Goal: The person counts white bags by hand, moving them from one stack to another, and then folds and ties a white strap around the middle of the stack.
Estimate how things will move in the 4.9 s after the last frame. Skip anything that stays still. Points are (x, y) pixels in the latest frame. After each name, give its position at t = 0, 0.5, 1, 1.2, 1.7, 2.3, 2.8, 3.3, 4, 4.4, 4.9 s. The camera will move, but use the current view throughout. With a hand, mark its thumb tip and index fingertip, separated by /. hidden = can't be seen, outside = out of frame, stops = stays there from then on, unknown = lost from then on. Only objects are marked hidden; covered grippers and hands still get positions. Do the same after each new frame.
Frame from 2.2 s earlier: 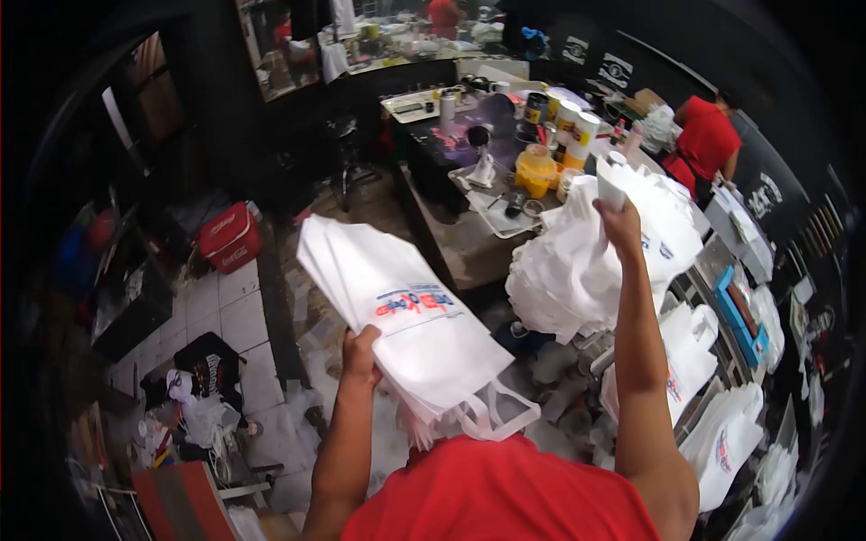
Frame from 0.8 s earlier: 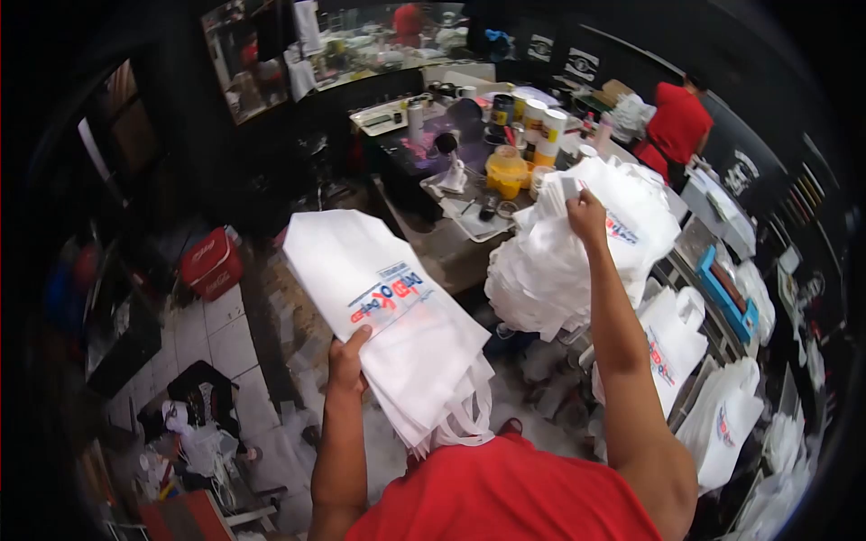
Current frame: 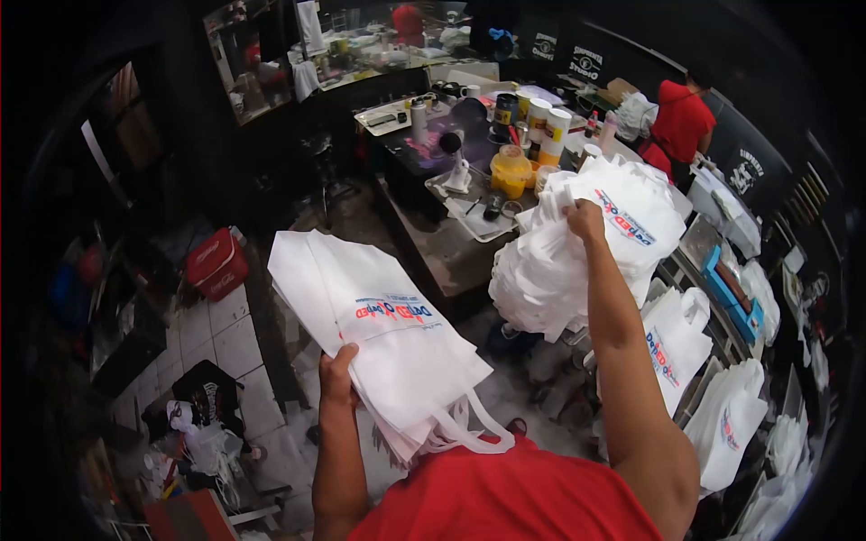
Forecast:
stack of white printed bags: (382, 331) (395, 328) (396, 328) (385, 332) (402, 325) (402, 326) (399, 333) (401, 324) (407, 315) (407, 318) (419, 317)
white printed bag: (622, 216) (500, 232) (405, 318) (392, 321) (407, 314) hidden hidden hidden hidden hidden hidden
white printed bag: hidden (611, 218) (625, 221) (626, 220) (606, 221) (423, 321) (420, 326) hidden hidden hidden hidden
white printed bag: hidden hidden hidden hidden hidden (619, 221) (503, 245) (425, 305) (411, 288) (407, 296) hidden
white printed bag: hidden hidden hidden hidden hidden hidden (617, 220) (617, 220) (617, 220) (621, 220) (459, 287)
left hand: (355, 344)/(358, 323) (375, 334)/(385, 315) (378, 343)/(379, 324) (366, 343)/(368, 325) (379, 330)/(383, 314) (383, 339)/(385, 319) (380, 334)/(392, 318) (390, 326)/(399, 308) (395, 331)/(397, 315) (389, 332)/(391, 311) (391, 327)/(402, 311)
right hand: (571, 203)/(577, 199) (496, 305)/(494, 292) (546, 205)/(553, 186) (562, 213)/(575, 204) (568, 211)/(568, 202) (505, 241)/(516, 222) (469, 319)/(474, 312) (448, 340)/(452, 344) (447, 345)/(439, 337) (563, 203)/(575, 203) (447, 383)/(451, 375)

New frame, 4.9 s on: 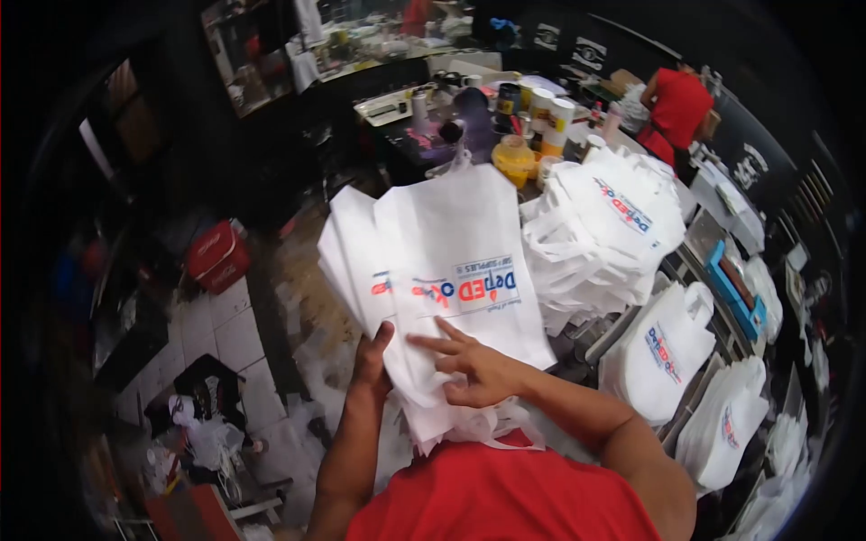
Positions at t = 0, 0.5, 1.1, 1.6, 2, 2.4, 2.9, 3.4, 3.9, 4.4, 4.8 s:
stack of white printed bags: (419, 311) (412, 327) (419, 311) (391, 310) (392, 322) (413, 335) (391, 333) (421, 331) (417, 328) (417, 325) (409, 324)
white printed bag: (460, 281) (434, 312) hidden hidden hidden hidden hidden hidden hidden hidden hidden
white printed bag: (622, 207) (631, 211) (448, 301) (413, 317) (422, 324) (423, 178) (424, 343) (443, 322) (432, 314) (440, 310) (415, 311)
white printed bag: hidden hidden (623, 221) (623, 221) (623, 221) (623, 221) (623, 221) (623, 221) (626, 221) (633, 210) (615, 205)
left hand: (391, 322)/(402, 304) (388, 339)/(390, 317) (396, 341)/(401, 308) (391, 361)/(396, 313) (408, 361)/(407, 327) (386, 354)/(397, 333) (371, 354)/(379, 324) (397, 345)/(413, 330) (381, 344)/(389, 322) (375, 341)/(384, 319) (372, 337)/(378, 316)
right hand: (448, 379)/(452, 371) (576, 191)/(582, 187) (453, 388)/(446, 372) (438, 357)/(425, 326) (447, 325)/(442, 307) (500, 134)/(488, 125) (474, 397)/(439, 384) (420, 391)/(398, 357) (556, 202)/(568, 199) (592, 173)/(594, 182) (593, 191)/(587, 171)

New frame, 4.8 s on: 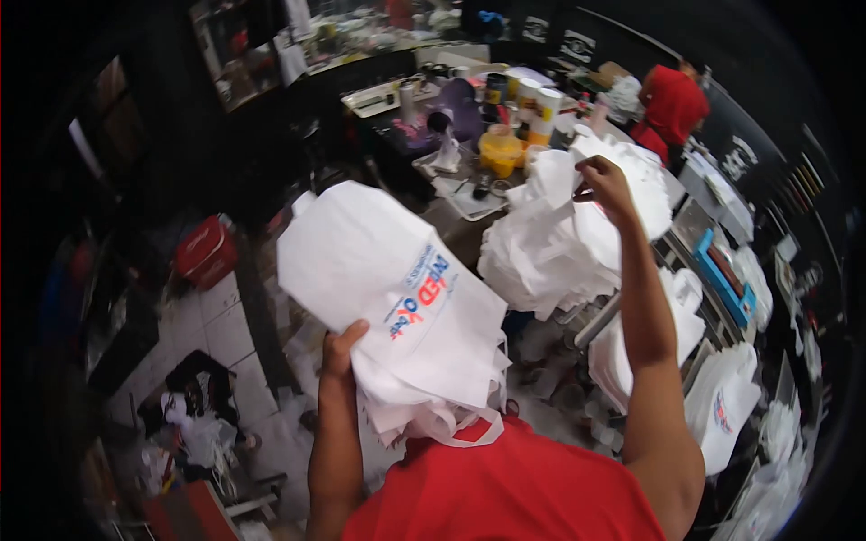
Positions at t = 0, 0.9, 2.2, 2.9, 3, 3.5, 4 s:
white printed bag: (602, 189) (412, 308) (408, 292) (403, 297) hidden hidden hidden
white printed bag: hidden (601, 206) (518, 181) (463, 210) (404, 251) (413, 290) (418, 287)
left hand: (362, 322)/(368, 301) (384, 323)/(395, 303) (363, 314)/(372, 297) (368, 311)/(375, 296) (370, 308)/(379, 293) (376, 328)/(386, 300) (374, 329)/(380, 304)
right hand: (580, 175)/(574, 156) (409, 340)/(393, 294) (545, 241)/(545, 231) (511, 259)/(493, 249) (496, 310)/(474, 306) (427, 349)/(418, 278) (560, 196)/(567, 189)

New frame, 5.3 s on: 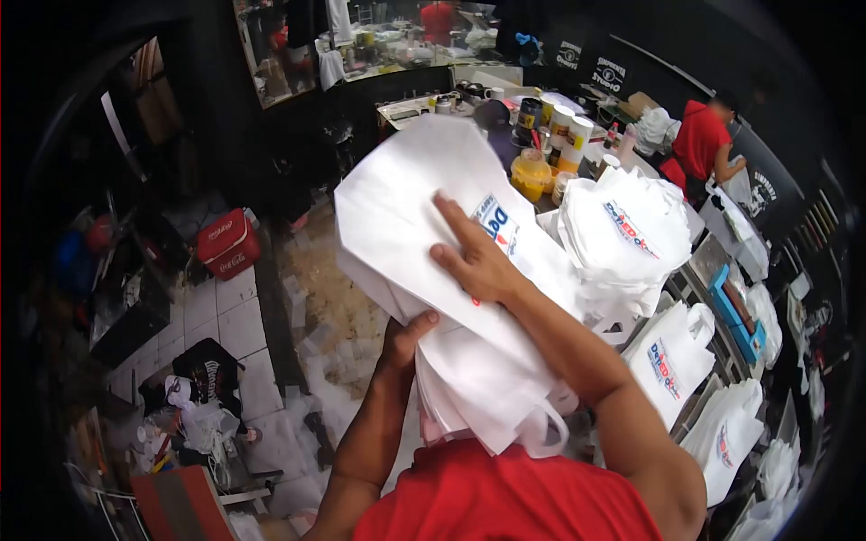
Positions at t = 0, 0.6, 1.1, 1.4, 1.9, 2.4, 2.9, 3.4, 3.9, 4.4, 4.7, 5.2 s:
stack of white printed bags: (453, 304) (470, 287) (427, 308) (429, 303) (424, 293) (455, 303) (439, 297) (425, 274) (439, 300) (430, 331) (398, 362) (396, 374)
white printed bag: (460, 243) (503, 253) (454, 291) (445, 287) (437, 286) hidden hidden hidden hidden hidden hidden hidden
white printed bag: (628, 227) (628, 227) (634, 229) (626, 232) (555, 243) (493, 290) (464, 306) hidden hidden hidden hidden hidden
left hand: (433, 313)/(433, 283) (466, 319)/(460, 294) (398, 315)/(404, 294) (396, 311)/(399, 292) (409, 306)/(410, 280) (444, 313)/(443, 281) (411, 334)/(412, 299) (340, 320)/(339, 277) (380, 334)/(382, 314) (401, 327)/(401, 300) (412, 374)/(416, 364) (396, 358)/(397, 328)
right hand: (435, 247)/(441, 195) (478, 251)/(479, 233) (575, 231)/(587, 222) (596, 224)/(598, 224) (578, 184)/(555, 186) (453, 280)/(453, 242) (504, 284)/(520, 252) (529, 304)/(501, 266) (499, 305)/(496, 291) (504, 342)/(527, 320) (426, 371)/(418, 316) (426, 377)/(424, 365)

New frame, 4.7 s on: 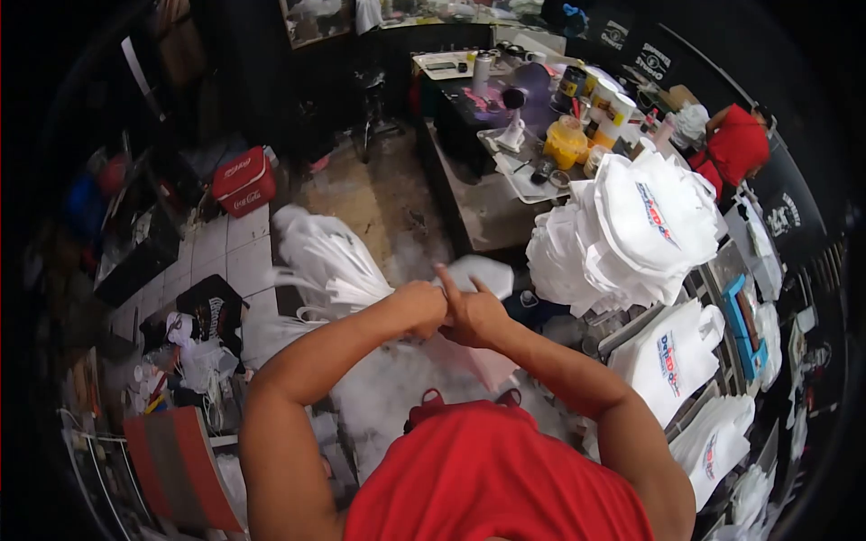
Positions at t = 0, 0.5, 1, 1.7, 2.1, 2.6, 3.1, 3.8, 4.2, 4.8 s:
stack of white printed bags: (413, 311) (408, 325) (386, 296) (429, 368) (697, 156) hidden (702, 377) (702, 370) (680, 375) (761, 333)
left hand: (425, 326)/(431, 316) (411, 307)/(416, 275) (393, 348)/(403, 348) (377, 343)/(380, 348) outside (811, 393)/(825, 402) (697, 346)/(695, 334) (689, 336)/(683, 341) (666, 354)/(656, 351) (725, 320)/(735, 304)
right hand: (441, 325)/(441, 265) (438, 331)/(437, 318) (404, 310)/(388, 290) (464, 331)/(459, 334) (793, 192)/(778, 165) unknown

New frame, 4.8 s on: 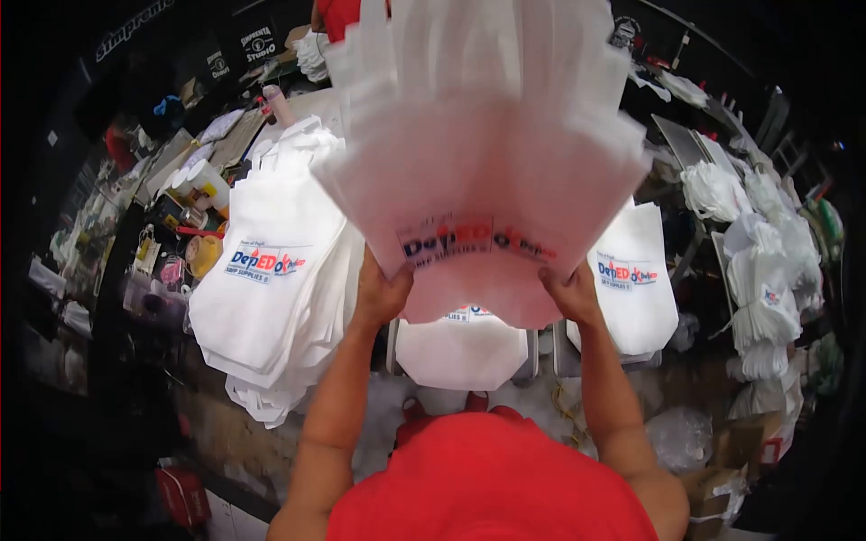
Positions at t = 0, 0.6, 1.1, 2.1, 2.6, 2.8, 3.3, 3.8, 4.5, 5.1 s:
stack of white printed bags: (476, 189) (484, 242) (480, 195) (466, 293) (467, 287) (470, 275) (465, 299) (459, 301) (461, 291) (464, 288)
left hand: (406, 261)/(394, 229) (402, 268)/(411, 255) (385, 199)/(399, 188) (419, 278)/(411, 264) (424, 277)/(417, 271) (417, 260)/(417, 260) (417, 294)/(411, 278) (411, 307)/(409, 293) (416, 296)/(410, 278) (420, 294)/(420, 306)
right hand: (543, 264)/(548, 238) (557, 281)/(548, 269) (566, 208)/(559, 197) (515, 298)/(528, 286) (514, 289)/(513, 282) (521, 271)/(522, 267) (511, 305)/(510, 293) (516, 377)/(518, 374) (513, 323)/(522, 313) (504, 292)/(513, 308)

